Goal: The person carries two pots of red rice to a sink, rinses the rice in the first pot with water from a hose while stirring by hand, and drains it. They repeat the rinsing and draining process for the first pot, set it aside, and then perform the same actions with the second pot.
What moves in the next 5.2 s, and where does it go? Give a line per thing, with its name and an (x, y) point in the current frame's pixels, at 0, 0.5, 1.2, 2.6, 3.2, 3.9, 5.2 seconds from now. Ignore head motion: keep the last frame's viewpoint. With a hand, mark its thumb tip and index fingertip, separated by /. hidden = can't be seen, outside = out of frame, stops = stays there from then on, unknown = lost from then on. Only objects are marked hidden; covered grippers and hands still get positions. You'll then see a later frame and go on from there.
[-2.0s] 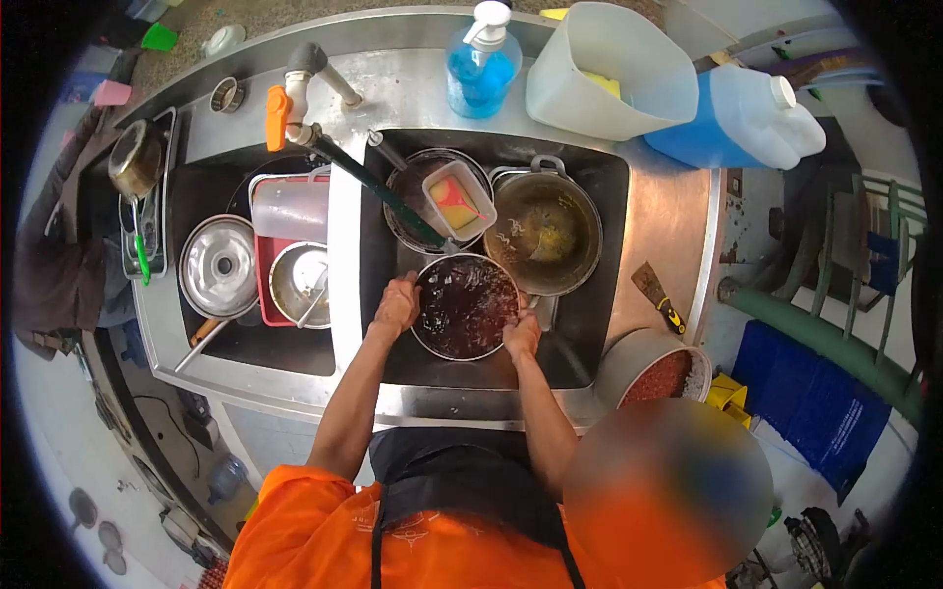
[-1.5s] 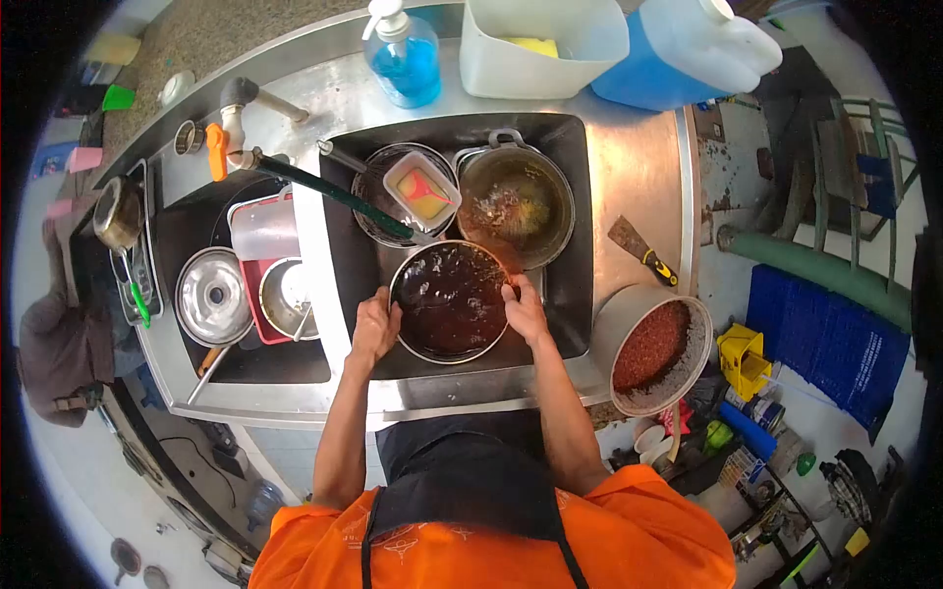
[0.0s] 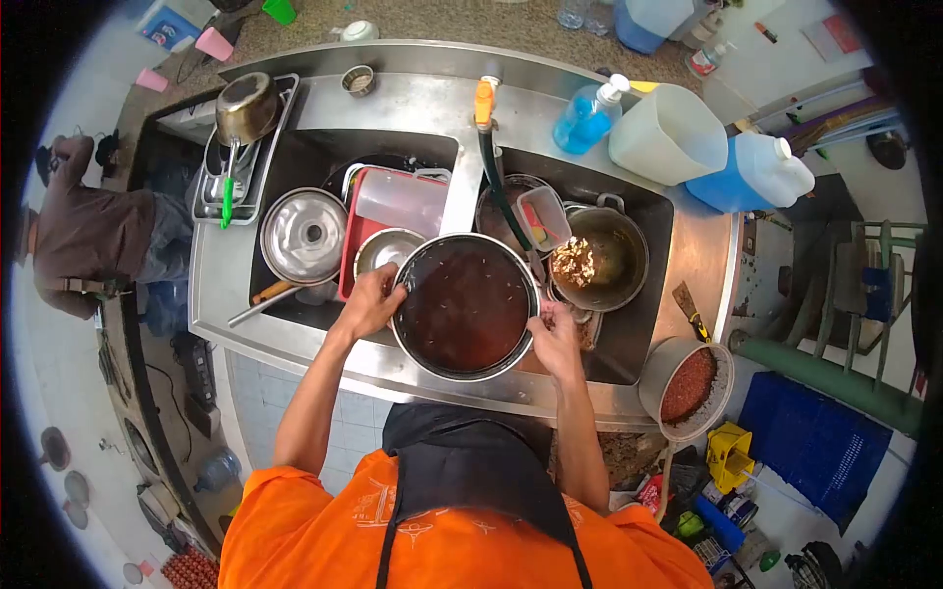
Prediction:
metal pot with dark interior: (463, 306) (433, 293) (433, 294) (434, 298) (442, 307) (449, 312) (445, 319)
left hand: (403, 287)/(392, 290) (373, 273)/(371, 270) (376, 270)/(364, 276) (374, 274)/(366, 293) (379, 295)/(371, 311) (388, 309)/(380, 320) (386, 321)/(372, 338)
right hand: (532, 318)/(534, 308) (522, 302)/(515, 306) (435, 296)/(437, 273) (506, 309)/(493, 307) (514, 310)/(509, 297) (519, 313)/(513, 300) (514, 320)/(506, 303)

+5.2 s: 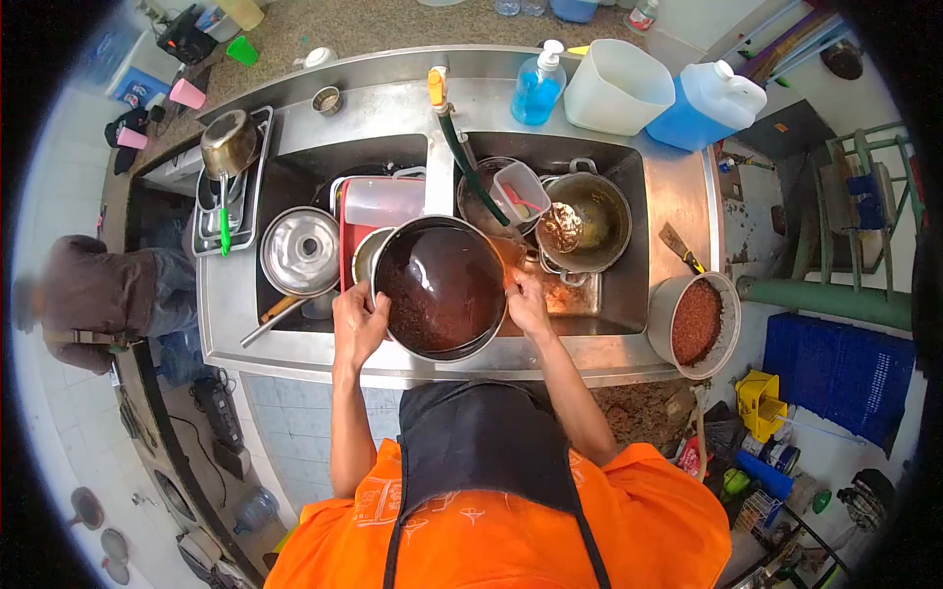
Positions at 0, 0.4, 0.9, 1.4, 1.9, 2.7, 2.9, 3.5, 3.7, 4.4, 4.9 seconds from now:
metal pot with dark interior: (439, 287) (438, 289) (437, 291) (436, 292) (435, 294) (435, 294) (434, 293) (503, 289) (537, 281) (521, 287) (514, 285)
left hand: (382, 292)/(372, 311) (381, 296)/(372, 313) (383, 296)/(372, 314) (383, 296)/(372, 316) (384, 297)/(372, 318) (384, 296)/(371, 317) (384, 296)/(371, 318) (441, 290)/(433, 306) (484, 289)/(482, 299) (483, 306)/(476, 306) (479, 298)/(472, 299)
right hand: (507, 282)/(497, 268) (503, 282)/(495, 272) (500, 287)/(489, 275) (498, 291)/(490, 285) (497, 293)/(493, 295) (493, 295)/(487, 294) (491, 294)/(485, 294) (572, 280)/(573, 281) (591, 262)/(601, 268) (555, 263)/(564, 263) (548, 265)/(558, 270)

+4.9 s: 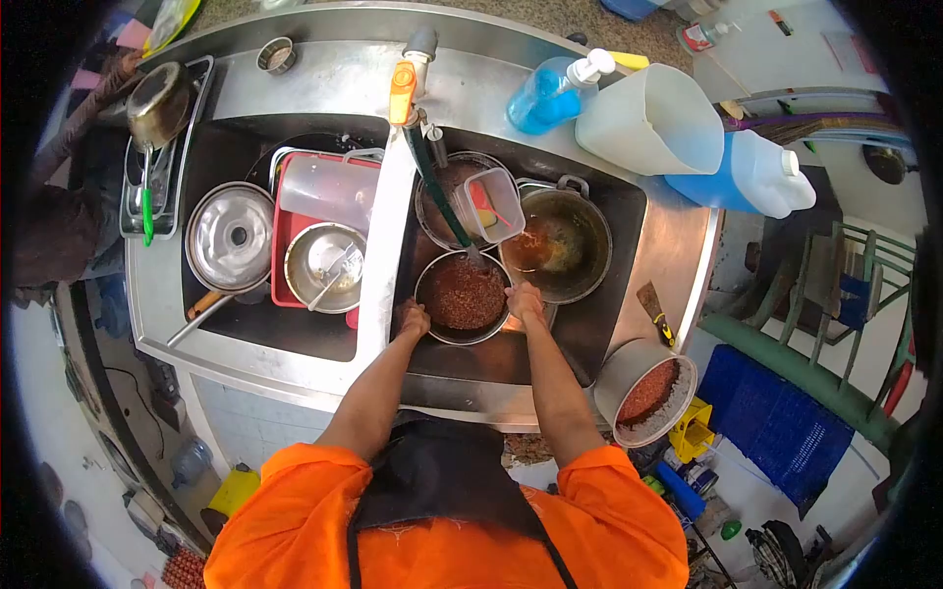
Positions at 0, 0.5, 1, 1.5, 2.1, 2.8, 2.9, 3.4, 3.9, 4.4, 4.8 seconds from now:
green hose: (435, 188) (435, 188) (426, 191) (434, 196) (408, 178) (410, 183) (409, 185) (417, 195) stops
left hand: (423, 308)/(416, 306) (455, 273)/(431, 257) (460, 248)/(450, 243) (465, 241)/(447, 238) (436, 233)/(417, 215) (428, 254)/(444, 252) (447, 263)/(457, 260) (434, 264)/(438, 262) (422, 287)/(420, 288) (428, 290)/(430, 291) (433, 299)/(434, 299)
right hand: (506, 286)/(515, 292) (517, 279)/(520, 280) (507, 288)/(500, 287) (510, 280)/(501, 279) (440, 263)/(427, 256) (446, 246)/(443, 240) (442, 249)/(443, 238) (467, 259)/(457, 256) (496, 280)/(499, 281) (477, 268)/(477, 268) (477, 258)/(474, 257)

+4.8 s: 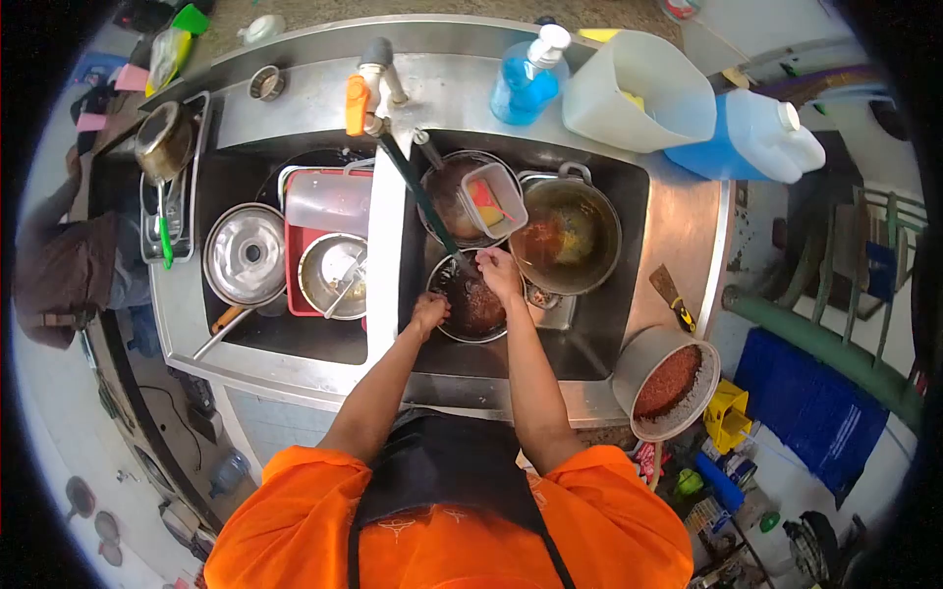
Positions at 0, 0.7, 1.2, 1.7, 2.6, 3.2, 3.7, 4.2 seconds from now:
left hand: (444, 299)/(446, 299) (471, 276)/(470, 291) (473, 282)/(471, 295) (476, 282)/(478, 289) (469, 286)/(470, 291) (465, 296)/(472, 295) (448, 309)/(420, 294) (434, 299)/(427, 283)
right hand: (484, 255)/(482, 254) (455, 272)/(453, 265) (458, 271)/(459, 268) (456, 270)/(458, 265) (460, 267)/(460, 264) (489, 257)/(482, 260) (505, 251)/(498, 248) (516, 302)/(527, 298)

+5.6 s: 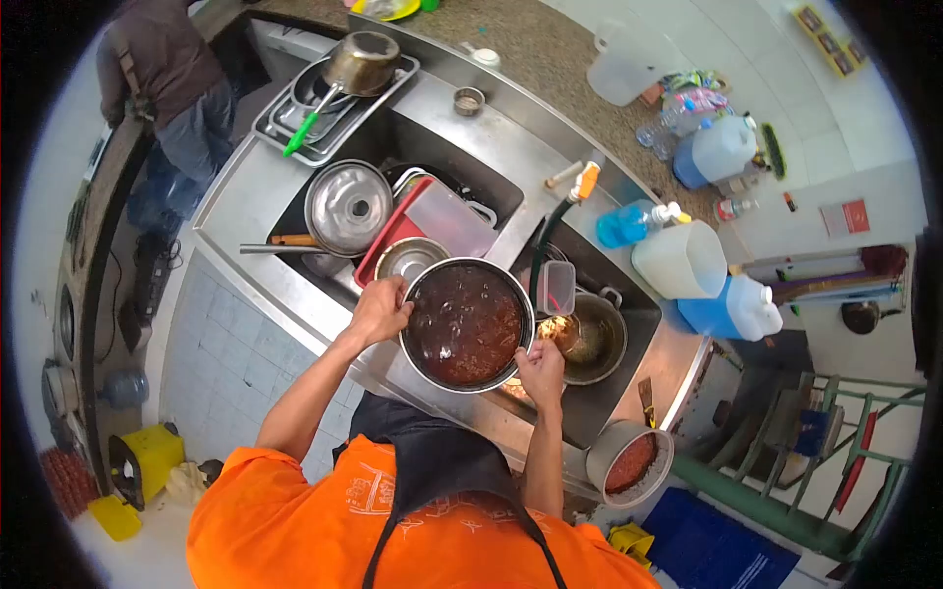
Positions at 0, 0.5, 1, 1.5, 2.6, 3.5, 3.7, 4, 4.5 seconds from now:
metal pot with dark interior: (466, 324) (447, 328) (417, 346) (404, 358) (331, 383) hidden hidden hidden (125, 423)
left hand: (406, 306)/(400, 298) (400, 309)/(392, 303) (400, 315)/(397, 304) (399, 314)/(393, 304) (399, 314)/(393, 297) (172, 475)/(171, 473) (160, 466)/(162, 466) (131, 465)/(136, 468) (157, 469)/(161, 472)
right hand: (519, 351)/(528, 352) (521, 348)/(529, 348) (439, 300)/(456, 278) (427, 298)/(437, 287) (234, 332)/(253, 302) unknown

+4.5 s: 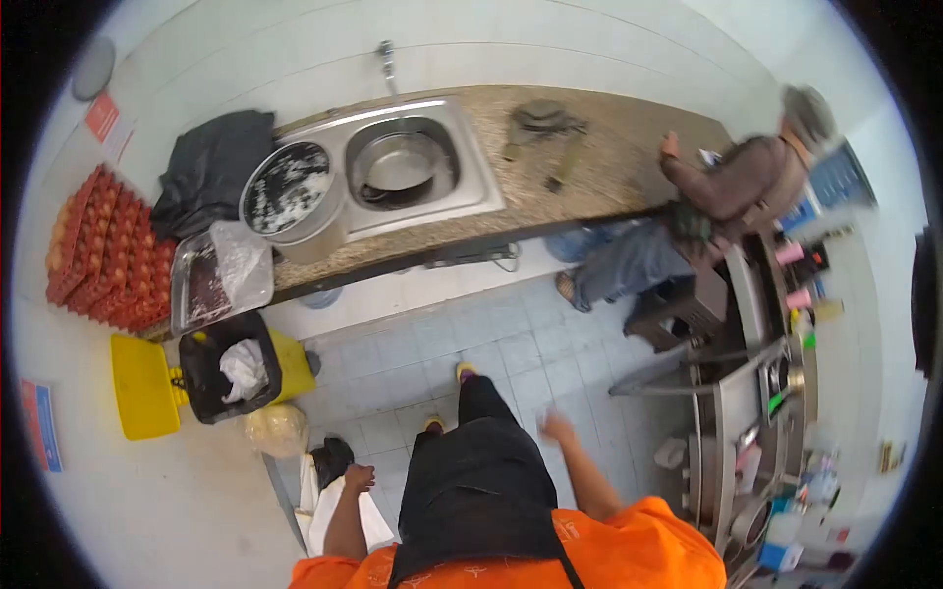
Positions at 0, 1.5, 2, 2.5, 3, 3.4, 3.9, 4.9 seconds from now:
metal pot with dark interior: (751, 521) (793, 531) (785, 529) stops
left hand: (372, 467)/(372, 473) (767, 510)/(762, 505) stops
right hand: (538, 423)/(547, 417) (763, 514)/(765, 511) (754, 516)/(757, 507) (747, 530)/(748, 521) (752, 532)/(756, 524) (734, 527)/(739, 516) (744, 516)/(742, 515) (774, 526)/(770, 526)

